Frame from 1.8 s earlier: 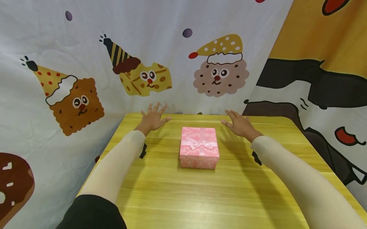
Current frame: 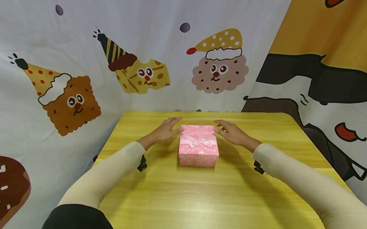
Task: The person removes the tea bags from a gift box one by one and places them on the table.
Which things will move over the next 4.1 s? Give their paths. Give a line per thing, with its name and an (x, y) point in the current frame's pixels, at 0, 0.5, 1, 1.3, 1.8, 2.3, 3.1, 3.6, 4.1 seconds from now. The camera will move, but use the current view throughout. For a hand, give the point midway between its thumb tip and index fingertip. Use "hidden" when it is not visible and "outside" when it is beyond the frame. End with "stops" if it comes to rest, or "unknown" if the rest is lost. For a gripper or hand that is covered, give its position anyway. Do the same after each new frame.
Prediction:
pink gift box lid with bow: (198, 141) (198, 141) (199, 140) (198, 140) (199, 140) (199, 140) (199, 137) (197, 131) (186, 130)
left hand: (184, 122) (185, 127) (186, 131) (185, 131) (185, 132) (185, 131) (185, 127) (183, 121) (173, 120)
right hand: (215, 124) (214, 127) (213, 130) (213, 131) (212, 132) (212, 131) (213, 127) (212, 121) (201, 120)

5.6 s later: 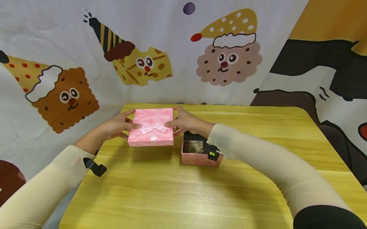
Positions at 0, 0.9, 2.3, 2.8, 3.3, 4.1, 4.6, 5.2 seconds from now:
pink gift box lid with bow: (152, 127) (143, 129) (144, 133) (144, 135) (145, 136) (143, 138) (146, 139) (150, 141)
left hand: (138, 117) (131, 121) (131, 132) (132, 134) (133, 136) (133, 137) (133, 136) (133, 128)
right hand: (169, 115) (158, 122) (151, 134) (154, 137) (154, 136) (153, 135) (153, 132) (157, 131)

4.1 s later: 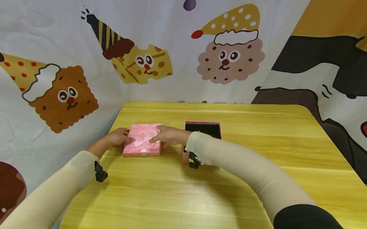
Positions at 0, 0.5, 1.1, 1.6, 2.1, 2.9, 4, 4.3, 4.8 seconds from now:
pink gift box lid with bow: (143, 139) (147, 141) (151, 142) stops
left hand: (133, 136) (133, 135) (133, 127) (139, 122) (150, 119) (164, 116) (186, 115) (191, 115) (196, 119)
right hand: (153, 135) (154, 131) (157, 130) (164, 126) (175, 124) (188, 123) (204, 124) stops

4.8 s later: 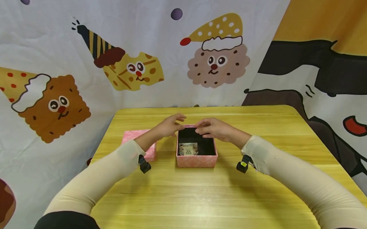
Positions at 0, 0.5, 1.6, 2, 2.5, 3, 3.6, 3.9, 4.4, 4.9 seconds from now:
tea bag with yellow label: (188, 149) (188, 149) (188, 149) (188, 149) (187, 148) (186, 148) (186, 147) (187, 144) (190, 138) (201, 129)
right hand: (196, 129) (196, 129) (190, 141) (189, 144) (189, 144) (187, 148) (189, 146) (188, 144) (190, 134) (201, 124)

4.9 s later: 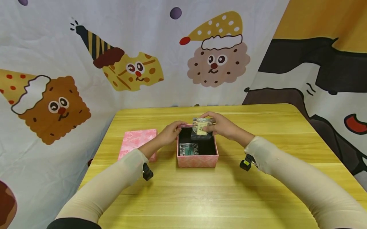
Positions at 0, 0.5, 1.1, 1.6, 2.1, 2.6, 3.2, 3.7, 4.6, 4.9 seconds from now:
tea bag with yellow label: (201, 128) (213, 120) (226, 116) (229, 118) (230, 120) (230, 122) (228, 124) stops
right hand: (202, 123) (215, 115) (228, 111) (231, 113) (234, 114) (235, 116) (234, 118) (236, 118) (234, 117) (229, 118)

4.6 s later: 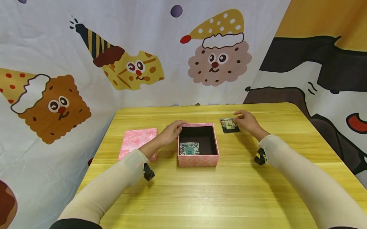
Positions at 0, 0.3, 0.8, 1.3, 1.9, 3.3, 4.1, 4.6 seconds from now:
right hand: (235, 117) (230, 117) (222, 118) (212, 120) (203, 124) (186, 134) (188, 144) (187, 147)

